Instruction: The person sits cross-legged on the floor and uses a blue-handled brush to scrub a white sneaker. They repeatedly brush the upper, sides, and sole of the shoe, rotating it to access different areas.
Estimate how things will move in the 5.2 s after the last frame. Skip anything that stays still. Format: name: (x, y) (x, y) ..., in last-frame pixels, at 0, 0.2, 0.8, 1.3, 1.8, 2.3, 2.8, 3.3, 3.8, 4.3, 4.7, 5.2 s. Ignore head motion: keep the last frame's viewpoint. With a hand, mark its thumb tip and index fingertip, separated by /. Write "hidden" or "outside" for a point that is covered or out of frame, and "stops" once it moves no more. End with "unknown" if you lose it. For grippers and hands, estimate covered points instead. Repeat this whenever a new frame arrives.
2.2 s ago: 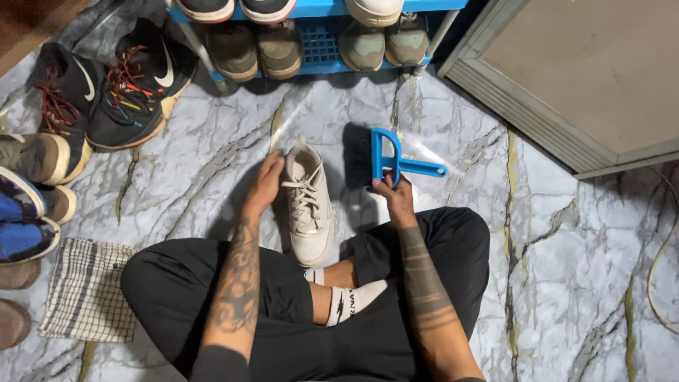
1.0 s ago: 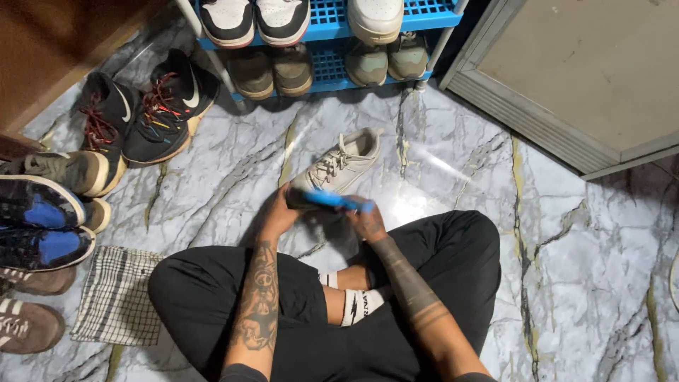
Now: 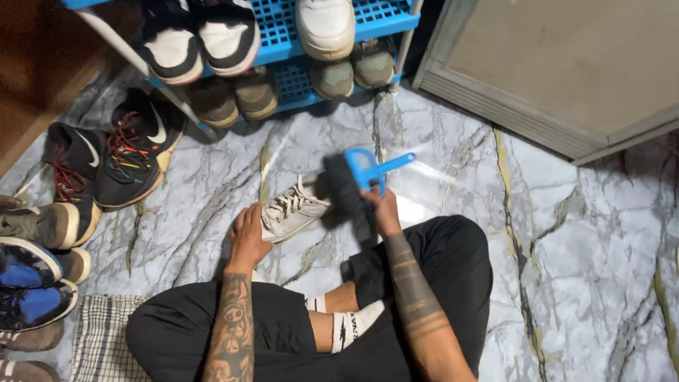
white lace-up sneaker: (294, 209) (300, 208) (303, 207) (303, 205) (298, 204) (300, 204) (304, 207) (309, 198) (305, 206) (308, 197) stops
blue brush with black bristles: (364, 175) (383, 173) (380, 172) (368, 185) (354, 196) (347, 206) (359, 197) (352, 203) (347, 200) (402, 185) (385, 182) (380, 179)
left hand: (272, 247)/(261, 207) (271, 246)/(260, 206) (284, 241)/(265, 199) (303, 233)/(280, 199) (290, 214)/(278, 195) (301, 218)/(285, 203) (303, 228)/(283, 204) (293, 211)/(278, 187) (291, 222)/(286, 212) (297, 233)/(287, 221) (287, 240)/(273, 235) (282, 227)/(274, 228)
right hand: (364, 191)/(376, 194) (377, 187)/(385, 188) (374, 190)/(385, 194) (357, 202)/(360, 211) (336, 210)/(340, 217) (338, 219)/(349, 225) (350, 213)/(361, 216) (351, 222)/(364, 222) (349, 219)/(360, 214) (382, 193)/(392, 200) (366, 194)/(375, 200) (368, 196)/(377, 205)

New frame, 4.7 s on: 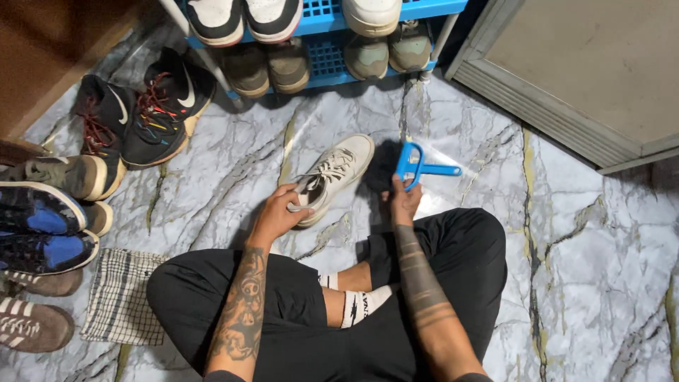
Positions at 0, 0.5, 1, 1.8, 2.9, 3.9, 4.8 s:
white lace-up sneaker: (332, 178) (329, 175) (330, 175) (317, 164) (330, 174) (331, 189) (337, 188)
blue brush with black bristles: (407, 168) (404, 164) (386, 171) (328, 227) (399, 149) (382, 169) (377, 170)
left hand: (307, 214)/(294, 209) (303, 201)/(294, 202) (300, 198)/(293, 201) (288, 189)/(286, 184) (317, 196)/(309, 189) (296, 178)/(286, 196) (303, 181)/(307, 198)
right hand: (387, 178)/(395, 185) (390, 180)/(398, 189) (378, 194)/(384, 199) (348, 241)/(347, 235) (395, 170)/(401, 175) (387, 183)/(393, 186) (388, 196)/(389, 186)

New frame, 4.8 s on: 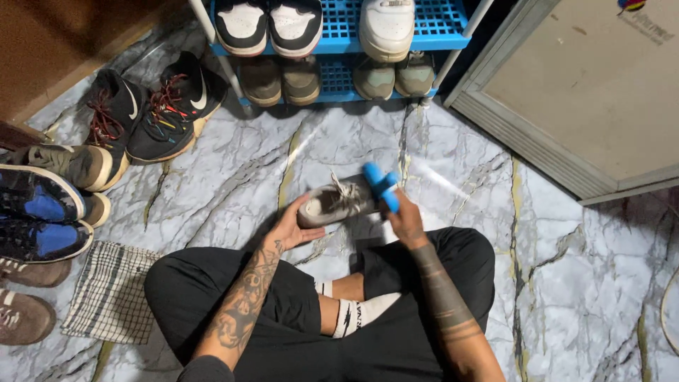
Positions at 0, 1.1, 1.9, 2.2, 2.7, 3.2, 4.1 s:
white lace-up sneaker: (339, 202) (362, 194) (356, 200) (356, 201) (359, 200) (359, 201) (376, 202)
blue brush with black bristles: (379, 188) (363, 199) (365, 186) (451, 180) (446, 181) (423, 181) (340, 220)
left hand: (309, 192)/(309, 209) (340, 216)/(314, 186) (334, 221)/(312, 190) (329, 221)/(310, 190) (325, 219)/(308, 190) (327, 221)/(310, 191) (339, 253)/(328, 245)
right hand: (387, 213)/(390, 204) (380, 217)/(385, 214) (369, 205)/(375, 204) (439, 190)/(448, 199) (438, 195)/(446, 202) (417, 201)/(420, 201) (359, 233)/(362, 226)

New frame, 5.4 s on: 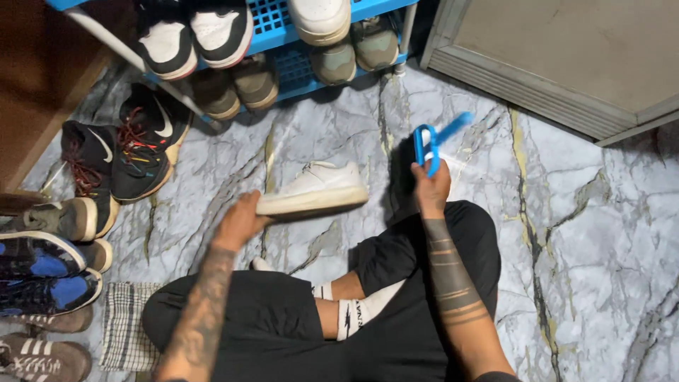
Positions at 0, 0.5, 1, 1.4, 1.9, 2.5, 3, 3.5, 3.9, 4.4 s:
white lace-up sneaker: (315, 191) (306, 211) (330, 187) (320, 193) (324, 189) (325, 188) (337, 179) (335, 180) (325, 187) (334, 184)
blue brush with black bristles: (424, 151) (342, 178) (302, 210) (357, 174) (413, 153) (388, 155) (295, 214) (309, 205) (400, 155) (312, 199)
left hand: (269, 217)/(261, 195) (292, 243)/(283, 219) (297, 238)/(286, 222) (304, 235)/(292, 210) (293, 237)/(286, 210) (278, 231)/(280, 212) (274, 223)/(275, 211) (270, 217)/(271, 200) (250, 207)/(245, 197) (274, 215)/(280, 211)
right hand: (413, 166)/(423, 166) (352, 196)/(356, 193) (328, 226)/(328, 214) (367, 189)/(372, 189) (406, 173)/(414, 170) (385, 175)/(393, 172) (314, 226)/(318, 216) (337, 219)/(330, 213) (397, 170)/(407, 174) (326, 213)/(333, 209)

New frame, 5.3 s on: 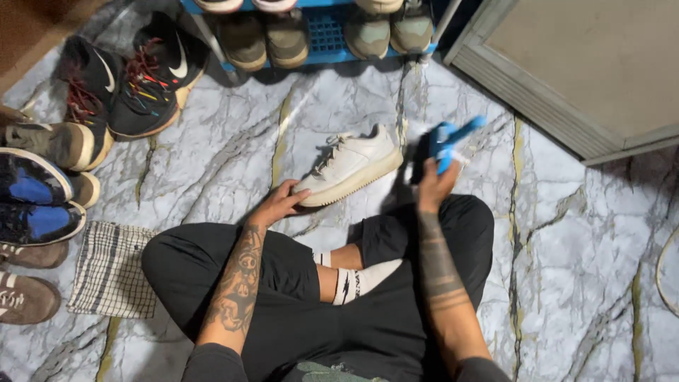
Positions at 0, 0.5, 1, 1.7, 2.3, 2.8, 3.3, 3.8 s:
blue brush with black bristles: (441, 146) (452, 145) (426, 148) (400, 138) (379, 145) (320, 171) (335, 168) (394, 146)
left hand: (310, 193)/(301, 184) (309, 197)/(299, 184) (316, 202)/(304, 185) (310, 189)/(301, 180) (310, 188)/(302, 178) (293, 197)/(291, 194) (303, 185)/(298, 179) (303, 183)/(295, 177)
right hand: (427, 163)/(434, 165) (434, 155)/(441, 161) (418, 164)/(427, 169) (398, 157)/(403, 159) (382, 165)/(390, 157) (334, 188)/(343, 178) (355, 191)/(352, 176) (387, 169)/(394, 167)

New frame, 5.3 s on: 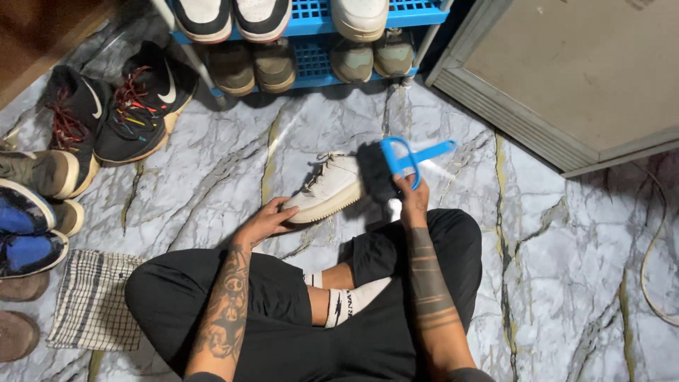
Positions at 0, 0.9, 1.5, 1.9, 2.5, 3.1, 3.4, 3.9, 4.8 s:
blue brush with black bristles: (398, 164) (383, 176) (413, 164) (404, 163) (409, 160) (403, 163) (387, 170) (364, 181) (379, 172)
right hand: (395, 178)/(406, 185) (389, 185)/(401, 186) (409, 175)/(418, 179) (407, 170)/(416, 176) (407, 170)/(416, 178) (401, 178)/(411, 180) (388, 183)/(400, 184) (371, 192)/(383, 188) (379, 186)/(393, 190)

